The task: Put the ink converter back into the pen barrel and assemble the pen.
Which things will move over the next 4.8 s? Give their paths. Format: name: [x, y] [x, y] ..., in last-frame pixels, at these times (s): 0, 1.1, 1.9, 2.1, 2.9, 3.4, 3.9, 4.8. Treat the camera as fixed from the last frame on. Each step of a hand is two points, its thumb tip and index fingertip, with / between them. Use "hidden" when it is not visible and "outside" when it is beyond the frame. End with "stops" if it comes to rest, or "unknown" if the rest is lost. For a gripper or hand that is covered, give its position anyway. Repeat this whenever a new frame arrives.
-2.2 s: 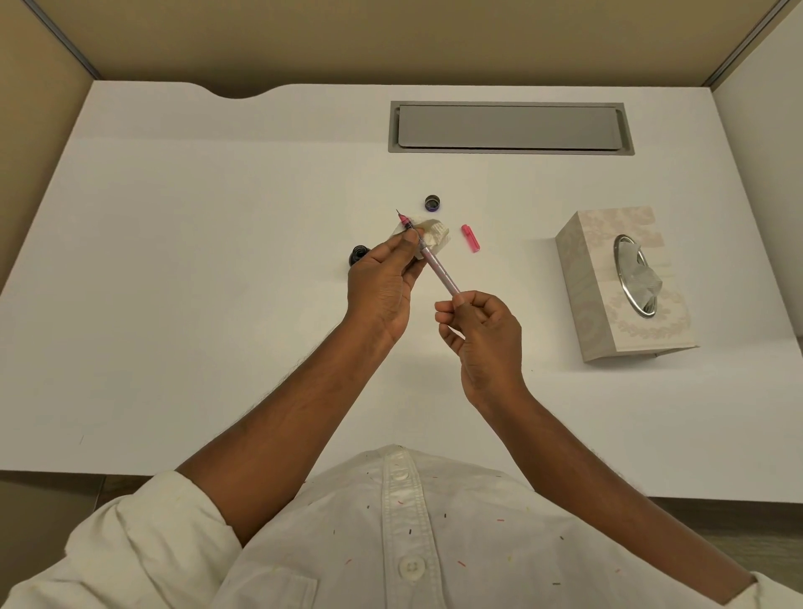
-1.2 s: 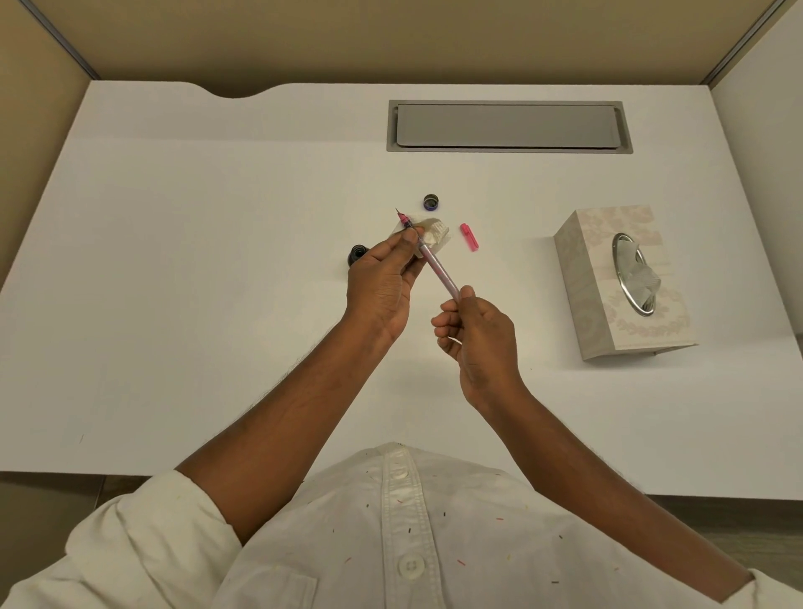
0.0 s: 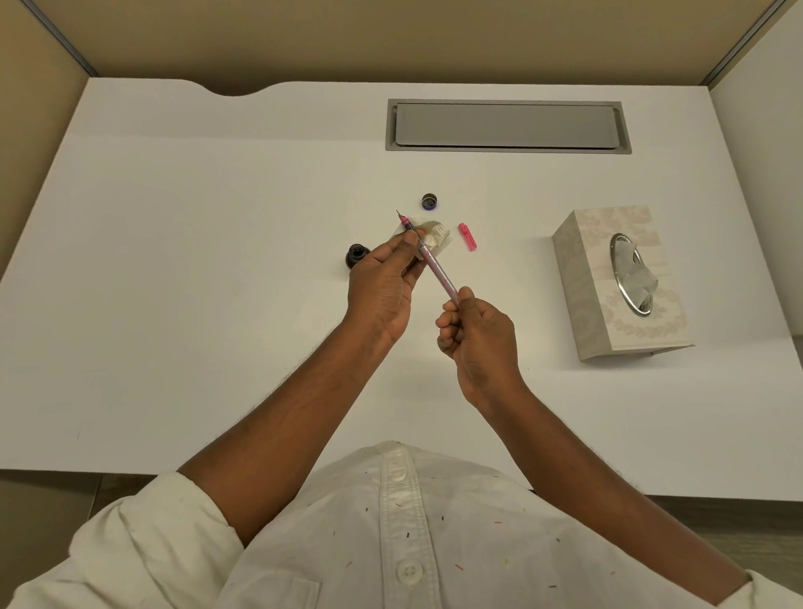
pink fountain pen: [429, 259] [438, 262] [442, 257] [443, 256] [442, 258] [441, 259] [444, 263] [452, 263]
crumpled white tissue: [430, 236] [440, 247] [440, 242] [433, 239] [442, 244] [442, 248] [438, 248] [421, 249]
left hand: [414, 238]/[424, 231] [428, 246]/[436, 242] [434, 256]/[439, 241] [431, 252]/[432, 240] [435, 262]/[437, 253] [431, 248]/[445, 250] [432, 251]/[440, 244] [422, 253]/[426, 246]
right hand: [464, 289]/[440, 305] [454, 294]/[446, 290] [461, 290]/[446, 282] [462, 291]/[445, 285] [465, 292]/[445, 290] [461, 293]/[446, 290] [453, 298]/[450, 291] [455, 300]/[459, 291]

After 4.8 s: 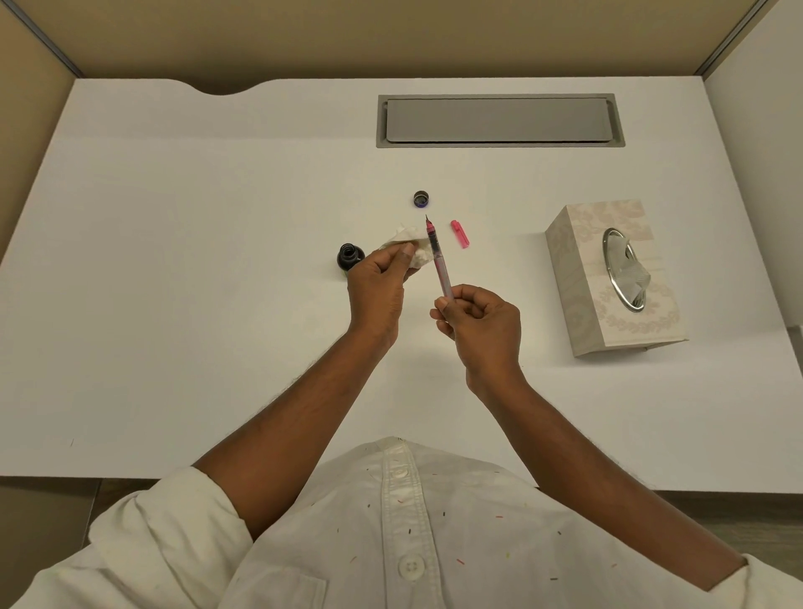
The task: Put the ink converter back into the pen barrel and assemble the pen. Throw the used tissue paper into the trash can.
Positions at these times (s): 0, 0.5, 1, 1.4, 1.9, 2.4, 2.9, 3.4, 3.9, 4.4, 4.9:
pink fountain pen: [440, 262] [450, 268] [447, 273] [446, 282] [442, 281] [440, 282] [440, 283] [439, 285] stops
crumpled white tissue: [410, 249] [389, 265] [377, 286] [360, 298] [332, 311] [324, 313] [328, 316] [327, 316] [332, 318] [313, 328] [266, 389]
left hand: [410, 253]/[415, 245] [388, 275]/[390, 267] [367, 266]/[382, 282] [352, 281]/[360, 299] [325, 296]/[313, 310] [318, 300]/[290, 316] [321, 304]/[289, 314] [322, 304]/[287, 312] [325, 309]/[308, 301] [307, 325]/[295, 317] [262, 390]/[258, 383]
right hand: [445, 299]/[448, 291] [454, 298]/[455, 296] [452, 300]/[453, 301] [452, 304]/[451, 303] [448, 305]/[445, 303] [446, 310]/[443, 306] [443, 307]/[444, 303] [444, 307]/[444, 304] [438, 310]/[446, 305] [381, 309]/[389, 308] [275, 389]/[275, 378]

